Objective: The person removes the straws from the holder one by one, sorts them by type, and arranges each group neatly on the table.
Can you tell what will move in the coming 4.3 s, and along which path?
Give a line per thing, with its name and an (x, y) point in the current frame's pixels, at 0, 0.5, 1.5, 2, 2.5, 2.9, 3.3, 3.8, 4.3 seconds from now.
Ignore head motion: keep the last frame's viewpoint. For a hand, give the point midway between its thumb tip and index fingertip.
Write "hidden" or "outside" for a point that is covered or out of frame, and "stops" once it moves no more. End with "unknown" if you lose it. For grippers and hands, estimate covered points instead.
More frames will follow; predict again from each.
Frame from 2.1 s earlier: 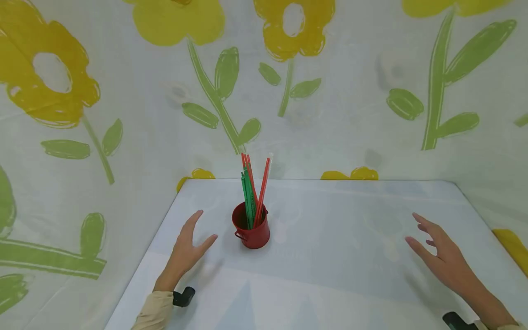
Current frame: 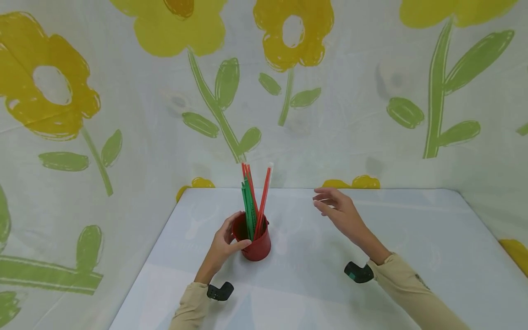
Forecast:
red wrapped straw: (264, 203) (264, 203) (264, 203) (265, 202) (268, 198) (271, 189) (275, 181) (287, 183) (292, 200)
right hand: (313, 197) (295, 192) (273, 188) (264, 191) (266, 187) (271, 176) (277, 161) (290, 156) (294, 170)

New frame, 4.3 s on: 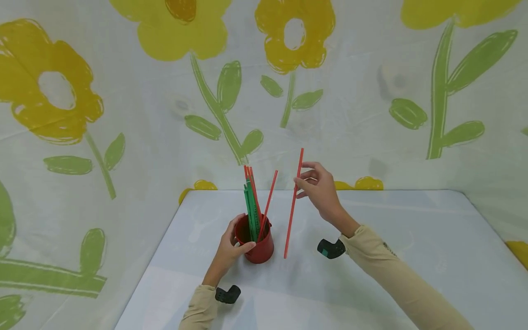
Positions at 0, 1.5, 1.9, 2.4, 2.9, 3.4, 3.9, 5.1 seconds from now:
red wrapped straw: (294, 202) (287, 236) (285, 241) (286, 246) stops
right hand: (296, 172) (286, 206) (283, 213) (285, 221) (287, 220) (289, 214) (291, 202) (273, 190)

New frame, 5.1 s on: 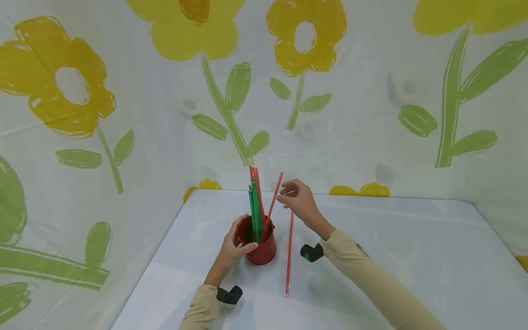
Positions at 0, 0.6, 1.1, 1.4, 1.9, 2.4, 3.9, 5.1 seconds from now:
red wrapped straw: (271, 206) (272, 206) (273, 202) (273, 198) (280, 190) (290, 183) (303, 204) (303, 225)
right hand: (278, 192) (271, 197) (271, 191) (274, 184) (288, 172) (298, 161) (304, 177) (303, 197)

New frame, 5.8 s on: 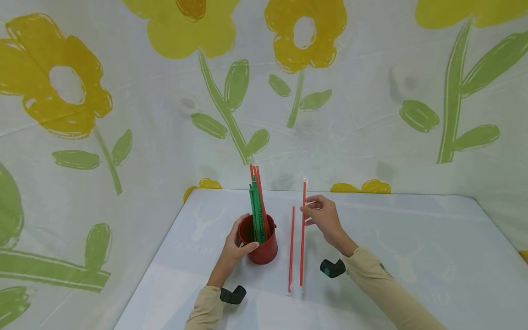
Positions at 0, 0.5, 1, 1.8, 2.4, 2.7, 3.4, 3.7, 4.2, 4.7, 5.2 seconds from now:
red wrapped straw: (303, 234) (303, 238) (302, 244) (301, 249) stops
right hand: (302, 204) (301, 210) (300, 217) (301, 225) (302, 226) (305, 222) (301, 209) (297, 204) (289, 197) (281, 194) (272, 191)

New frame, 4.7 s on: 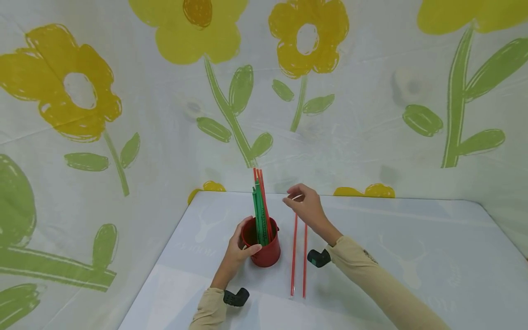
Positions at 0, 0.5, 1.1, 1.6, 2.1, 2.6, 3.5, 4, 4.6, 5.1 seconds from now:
red wrapped straw: (266, 204) (266, 204) (266, 204) (266, 204) (266, 204) (268, 204) (271, 199) (273, 195) (277, 191) (285, 187)
right hand: (284, 197) (275, 193) (266, 191) (260, 192) (262, 195) (265, 194) (269, 186) (272, 180) (279, 171) (289, 164)

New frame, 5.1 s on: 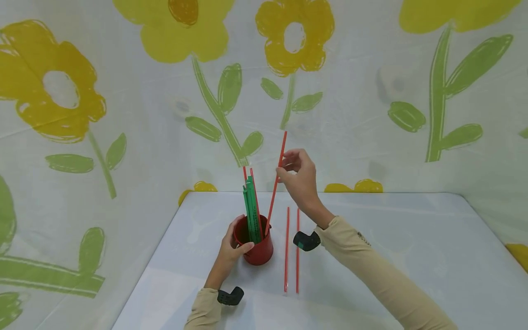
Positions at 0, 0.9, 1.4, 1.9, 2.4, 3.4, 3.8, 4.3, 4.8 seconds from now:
red wrapped straw: (276, 184) (291, 190) (297, 202) (301, 212) (304, 219) (309, 233) (311, 238) (309, 244) (309, 246)
right hand: (279, 162) (294, 166) (298, 176) (299, 184) (303, 190) (307, 203) (309, 209) (308, 215) (308, 218)

